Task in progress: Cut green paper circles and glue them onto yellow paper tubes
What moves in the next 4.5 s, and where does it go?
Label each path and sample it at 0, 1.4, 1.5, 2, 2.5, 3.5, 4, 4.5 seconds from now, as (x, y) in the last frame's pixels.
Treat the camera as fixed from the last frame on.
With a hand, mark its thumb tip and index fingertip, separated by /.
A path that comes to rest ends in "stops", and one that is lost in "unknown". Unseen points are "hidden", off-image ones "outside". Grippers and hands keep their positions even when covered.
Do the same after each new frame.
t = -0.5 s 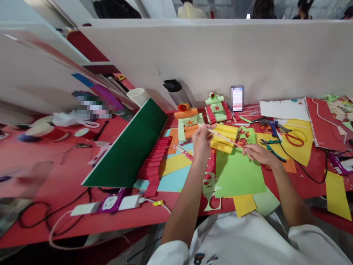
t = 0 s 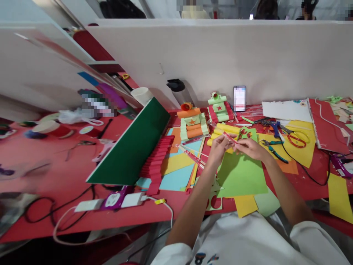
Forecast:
clear red-printed chopstick wrapper: (229, 138) (183, 143) (184, 143) (187, 141) stops
thin wooden chopstick: (232, 141) (224, 145) (231, 141) (232, 146) (231, 150) (232, 138) (223, 130) (227, 132)
thin wooden chopstick: (232, 141) (224, 146) (231, 142) (232, 146) (230, 151) (243, 173) stops
left hand: (232, 135)/(234, 139) (198, 141)/(200, 140) (201, 143)/(203, 142) (225, 145)/(226, 141) (221, 148)/(221, 151) (227, 149)/(225, 152) (221, 142)/(219, 146) (224, 144)/(222, 147)
right hand: (234, 146)/(234, 153) (232, 152)/(227, 148) (237, 147)/(231, 145) (239, 150)/(236, 149) (237, 152)/(237, 155) (239, 137)/(236, 134) (236, 154)/(230, 157) (238, 146)/(233, 141)

